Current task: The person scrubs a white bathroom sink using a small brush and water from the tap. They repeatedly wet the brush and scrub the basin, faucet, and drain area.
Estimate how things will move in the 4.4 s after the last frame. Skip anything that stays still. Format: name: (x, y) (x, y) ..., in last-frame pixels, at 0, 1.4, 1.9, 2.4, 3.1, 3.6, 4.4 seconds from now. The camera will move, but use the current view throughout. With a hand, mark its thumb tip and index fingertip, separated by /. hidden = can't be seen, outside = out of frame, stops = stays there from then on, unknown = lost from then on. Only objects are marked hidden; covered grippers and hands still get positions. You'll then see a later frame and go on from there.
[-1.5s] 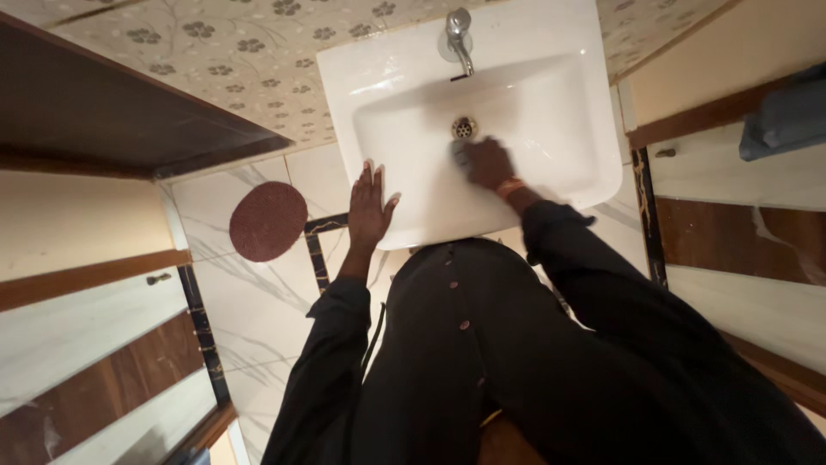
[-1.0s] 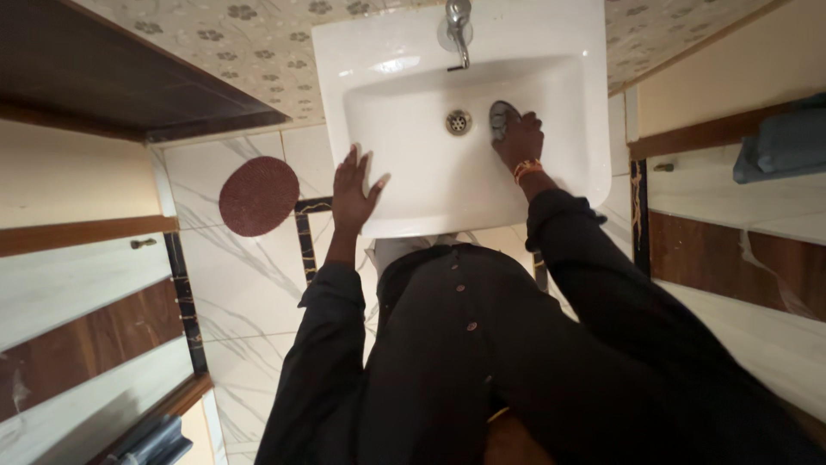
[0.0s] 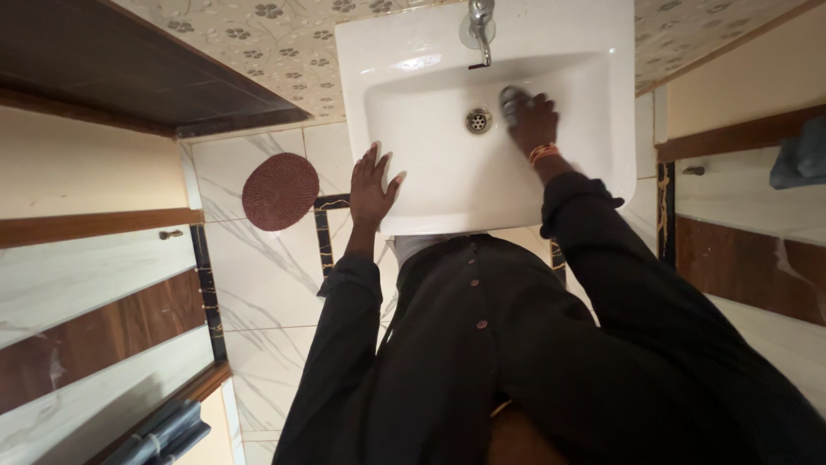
grey oval scrub brush: (515, 106) (471, 151) (478, 150) stops
left hand: (402, 177)/(387, 155) (397, 175)/(388, 157) (395, 177)/(386, 160) (394, 175)/(384, 155) (496, 166)/(494, 135) (490, 113)/(495, 114) (480, 171)/(466, 132)
right hand: (511, 128)/(523, 94) (474, 167)/(468, 130) unknown

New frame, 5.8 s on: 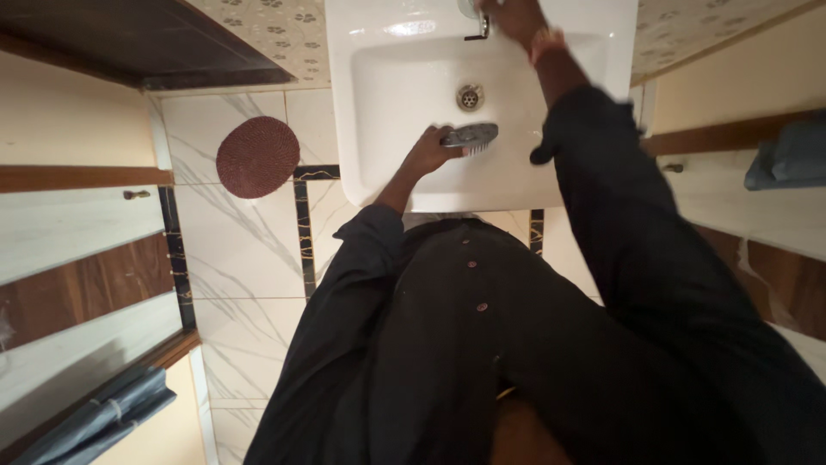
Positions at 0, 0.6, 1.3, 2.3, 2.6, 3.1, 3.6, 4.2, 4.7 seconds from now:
grey oval scrub brush: (470, 136) (463, 143) (430, 123) (458, 86) (540, 80) (440, 105) (524, 70) (468, 90) (444, 91)
left hand: (466, 153)/(452, 130) (451, 159)/(451, 112) (370, 126)/(348, 86) (382, 122)/(355, 90) (380, 121)/(353, 88) (378, 118)/(352, 86) (383, 120)/(354, 86) (380, 118)/(354, 85) (378, 114)/(353, 81)
right hand: (497, 7)/outside (471, 161)/(471, 128) (437, 145)/(444, 107) (454, 105)/(467, 78) (522, 102)/(552, 72) (441, 127)/(451, 94) (515, 93)/(538, 61) (461, 103)/(472, 74) (435, 113)/(447, 74)

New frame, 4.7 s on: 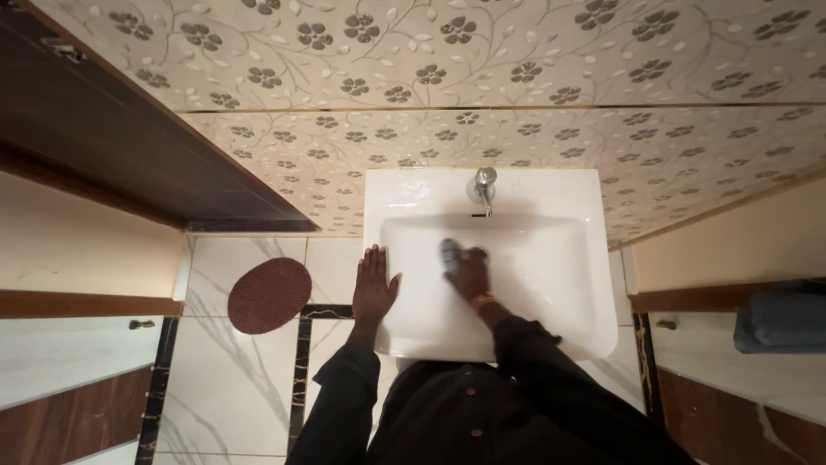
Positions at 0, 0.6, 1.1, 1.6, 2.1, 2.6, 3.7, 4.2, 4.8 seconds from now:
grey oval scrub brush: (452, 256) (515, 247) (460, 254) (477, 254) (440, 206) (418, 188) (376, 244) (452, 308) (414, 311)
left hand: (399, 274)/(381, 249) (397, 281)/(382, 252) (396, 283)/(381, 253) (395, 284)/(381, 252) (394, 285)/(380, 253) (391, 285)/(376, 254) (384, 280)/(358, 252) (385, 284)/(364, 254) (385, 285)/(368, 257)
right hand: (445, 274)/(456, 245) (499, 264)/(521, 240) (455, 269)/(466, 248) (469, 269)/(483, 244) (437, 228)/(449, 203) (426, 204)/(422, 179) (372, 265)/(376, 232) (449, 327)/(454, 307) (407, 313)/(421, 306)

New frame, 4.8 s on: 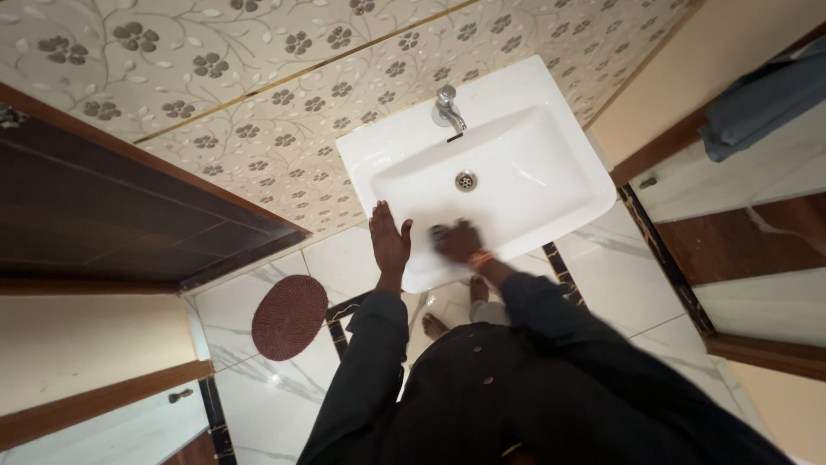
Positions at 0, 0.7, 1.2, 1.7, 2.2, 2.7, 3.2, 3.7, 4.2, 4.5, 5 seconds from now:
grey oval scrub brush: (443, 236) (524, 182) (480, 183) (464, 196) (530, 126) (469, 168) (479, 172) (523, 142) (464, 205) (518, 152) (452, 208)
left hand: (410, 219)/(383, 202) (417, 215)/(387, 199) (429, 204)/(399, 189) (432, 203)/(403, 187) (431, 200)/(405, 187) (425, 206)/(406, 188) stops
right hand: (438, 240)/(447, 230) (518, 192)/(523, 175) (483, 182)/(473, 174) (472, 204)/(462, 179) (525, 140)/(520, 119) (468, 175)/(455, 160) (483, 185)/(475, 160) (516, 162)/(518, 134) (479, 220)/(462, 197) (517, 166)/(514, 140) (465, 223)/(452, 200)

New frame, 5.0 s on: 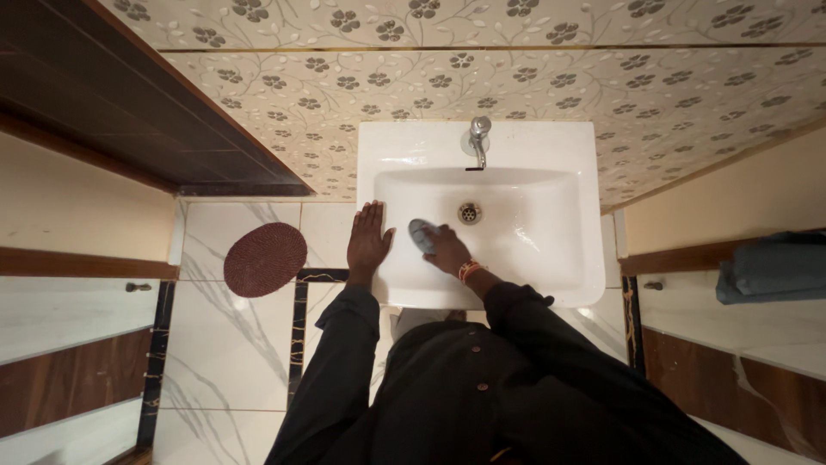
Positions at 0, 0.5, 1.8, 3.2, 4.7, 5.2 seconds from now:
grey oval scrub brush: (423, 236) (441, 230) (472, 239) (357, 168) (407, 146) (378, 148)
left hand: (393, 229)/(379, 203) (422, 233)/(411, 206) (473, 255)/(475, 232) (364, 190)/(360, 164) (399, 168)/(413, 139) (373, 166)/(382, 137)
right hand: (429, 257)/(427, 229) (440, 256)/(449, 223) (562, 250)/(584, 223) (467, 276)/(473, 264) (470, 280)/(474, 259) (471, 277)/(475, 256)

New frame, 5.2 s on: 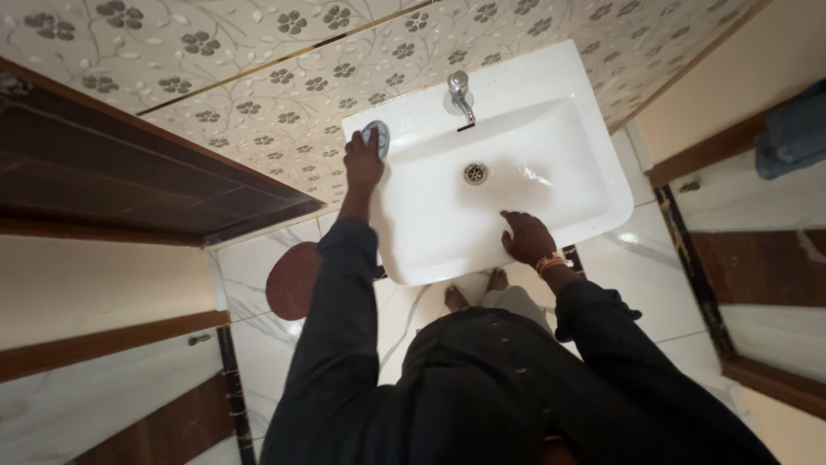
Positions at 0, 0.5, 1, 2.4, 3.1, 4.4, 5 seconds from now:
grey oval scrub brush: (376, 139) (404, 228) (462, 261) (416, 189) (417, 185) (471, 217) (504, 225)
left hand: (376, 158)/(376, 127) (404, 248)/(404, 219) (459, 284)/(464, 251) (425, 204)/(422, 184) (427, 205)/(426, 182) (471, 234)/(477, 214) (496, 242)/(500, 226)
right hand: (505, 234)/(502, 212) (504, 232)/(502, 219) (502, 231)/(502, 217) (516, 228)/(512, 216) (514, 228)/(516, 209) stops

